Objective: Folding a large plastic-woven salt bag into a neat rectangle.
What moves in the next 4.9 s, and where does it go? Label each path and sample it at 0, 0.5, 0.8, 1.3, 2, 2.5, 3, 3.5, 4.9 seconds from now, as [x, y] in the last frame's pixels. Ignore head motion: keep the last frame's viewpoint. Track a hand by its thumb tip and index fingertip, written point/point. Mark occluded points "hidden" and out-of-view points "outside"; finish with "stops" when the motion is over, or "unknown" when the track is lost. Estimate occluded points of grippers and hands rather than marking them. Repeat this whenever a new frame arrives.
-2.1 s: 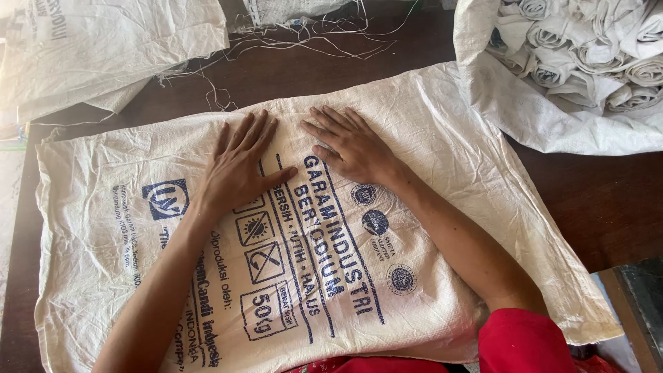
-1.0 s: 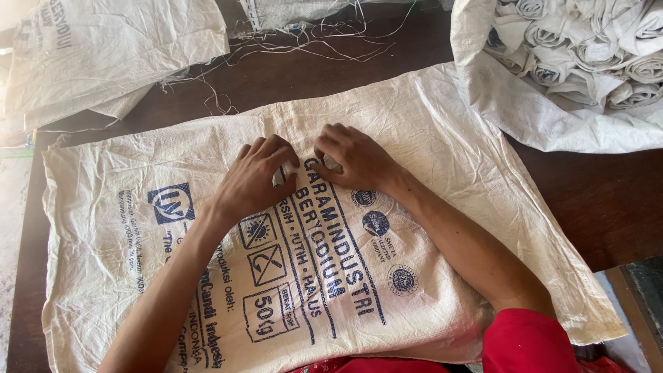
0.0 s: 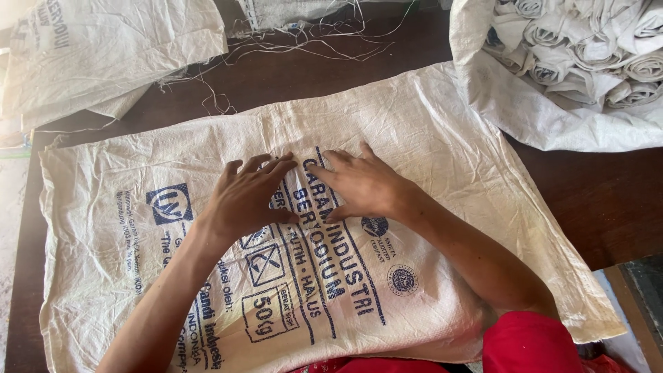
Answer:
white woven salt bag with blue print: [313, 233] [313, 233] [314, 233] [314, 234] [312, 234] [313, 234] [303, 213] [295, 182] [289, 202]
left hand: [299, 227]/[295, 160] [294, 223]/[297, 185] [312, 237]/[299, 185] [308, 255]/[300, 178] [306, 254]/[301, 179] [314, 246]/[299, 182] [310, 218]/[290, 156] [304, 181]/[286, 117] [302, 207]/[281, 163]
right hand: [330, 228]/[311, 162] [329, 234]/[313, 168] [330, 230]/[312, 171] [331, 234]/[314, 177] [332, 233]/[312, 179] [328, 232]/[307, 177] [319, 203]/[300, 154] [315, 165]/[308, 123] [312, 213]/[311, 172]

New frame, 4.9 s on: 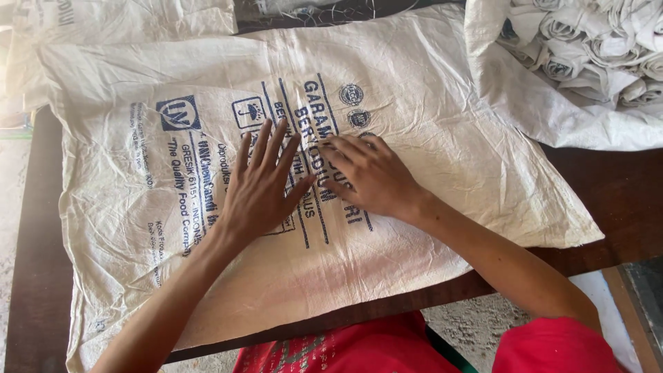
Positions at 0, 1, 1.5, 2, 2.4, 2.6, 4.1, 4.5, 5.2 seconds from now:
white woven salt bag with blue print: [300, 174] [293, 157] [288, 164] [288, 163] [293, 166] [289, 168] [251, 195] [244, 194] [238, 197]
left hand: [313, 180]/[294, 133] [317, 188]/[302, 135] [326, 249]/[297, 191] [309, 250]/[292, 202] [308, 266]/[286, 208] [318, 270]/[290, 210] [249, 325]/[239, 248] [247, 314]/[222, 246] [287, 301]/[249, 235]
right hand: [323, 186]/[323, 145] [317, 181]/[314, 132] [326, 238]/[323, 178] [333, 237]/[327, 182] [352, 239]/[346, 188] [349, 239]/[349, 180] [366, 263]/[372, 203] [383, 252]/[391, 196] [417, 256]/[431, 197]

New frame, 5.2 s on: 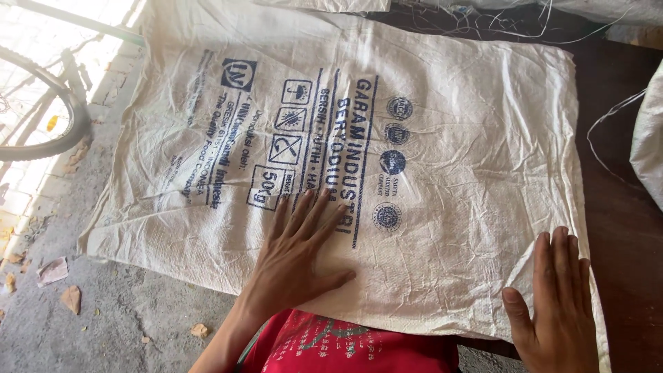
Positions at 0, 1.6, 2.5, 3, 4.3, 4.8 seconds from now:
white woven salt bag with blue print: [344, 166] [330, 159] [374, 169] [385, 165] [374, 161] [374, 164]
left hand: [356, 278]/[343, 205] [312, 250]/[305, 195] [372, 258]/[374, 211] [359, 216]/[363, 177] [384, 289]/[398, 238] [386, 304]/[403, 262]
right hand: [513, 290]/[546, 236] [506, 280]/[532, 246] [658, 362]/[648, 349] unknown

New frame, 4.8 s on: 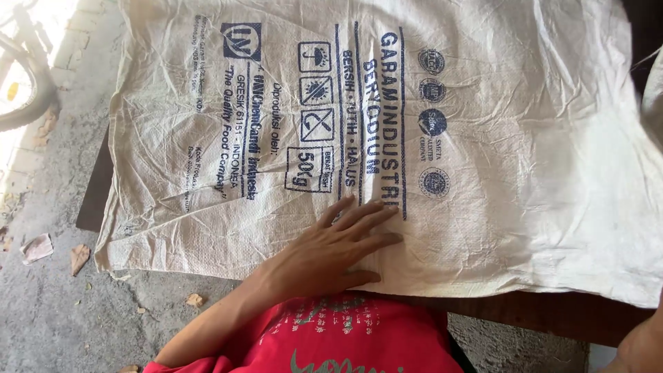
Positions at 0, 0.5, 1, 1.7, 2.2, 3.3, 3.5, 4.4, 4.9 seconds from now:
white woven salt bag with blue print: [368, 135] [380, 136] [347, 140] [365, 134] [374, 130] [388, 139] [386, 140] [392, 140] [397, 139]
left hand: [381, 281]/[399, 238] [400, 285]/[420, 242] [412, 288]/[431, 253] [354, 272]/[363, 257] [390, 304]/[396, 288] [387, 299]/[403, 259] [383, 310]/[405, 275] [279, 144]/[283, 131] [301, 107]/[269, 70]
right hand: [662, 287]/[659, 274] [579, 312]/[602, 285] [321, 327]/[300, 317] [261, 282]/[250, 273] [287, 260]/[275, 249] [285, 269]/[282, 256] [280, 286]/[275, 277] [311, 314]/[297, 268] [471, 207]/[491, 155]

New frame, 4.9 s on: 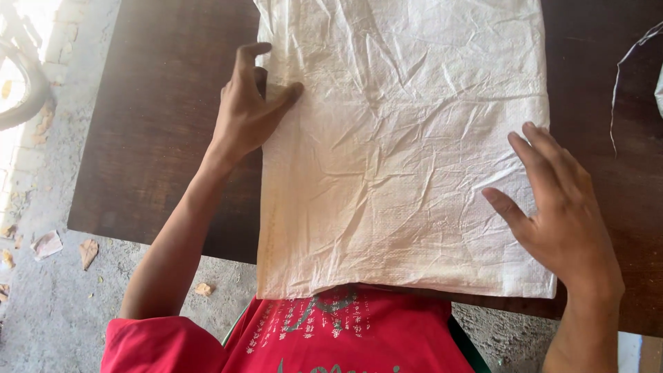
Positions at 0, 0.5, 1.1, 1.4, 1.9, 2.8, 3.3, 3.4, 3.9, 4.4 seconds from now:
white woven salt bag with blue print: [404, 124] [402, 121] [394, 114] [402, 122] [403, 129] [294, 105] [339, 111] [361, 116] [349, 120] [348, 118]
left hand: [300, 91]/[265, 50] [298, 87]/[280, 29] [374, 188]/[362, 113] [360, 246]/[353, 175] [335, 237]/[340, 171] [227, 126]/[237, 98] [313, 204]/[332, 155] [311, 206]/[333, 160] [338, 197]/[329, 145] [340, 184]/[323, 129]
right hand: [484, 198]/[509, 140] [499, 159]/[509, 116] [463, 189]/[481, 116] [459, 244]/[470, 187] [450, 257]/[468, 209] [355, 262]/[349, 202] [408, 250]/[426, 202] [418, 276]/[432, 235] [490, 213]/[516, 208] [500, 202]/[526, 198]

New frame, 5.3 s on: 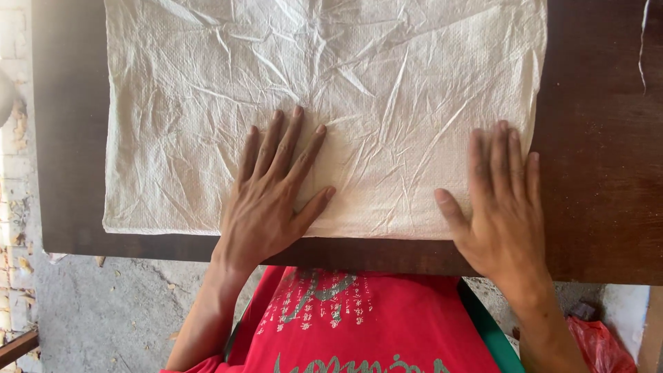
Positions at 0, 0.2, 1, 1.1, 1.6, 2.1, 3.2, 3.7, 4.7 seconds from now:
white woven salt bag with blue print: [323, 98] [322, 101] [376, 133] [376, 135] [374, 128] [378, 132] [368, 128] [358, 130] [369, 123]
left hand: [334, 190]/[321, 124] [333, 192]/[321, 126] [365, 251]/[364, 196] [367, 248]/[369, 183] [372, 247]/[376, 176] [374, 250]/[375, 178] [248, 199]/[185, 155] [248, 199]/[185, 155] [437, 264]/[471, 212]
right hand: [440, 200]/[476, 133] [464, 201]/[507, 139] [334, 230]/[298, 167] [341, 206]/[305, 147] [365, 92]/[341, 31] [375, 4]/outside [210, 49]/[184, 8] [216, 43]/outside [456, 116]/[440, 54]

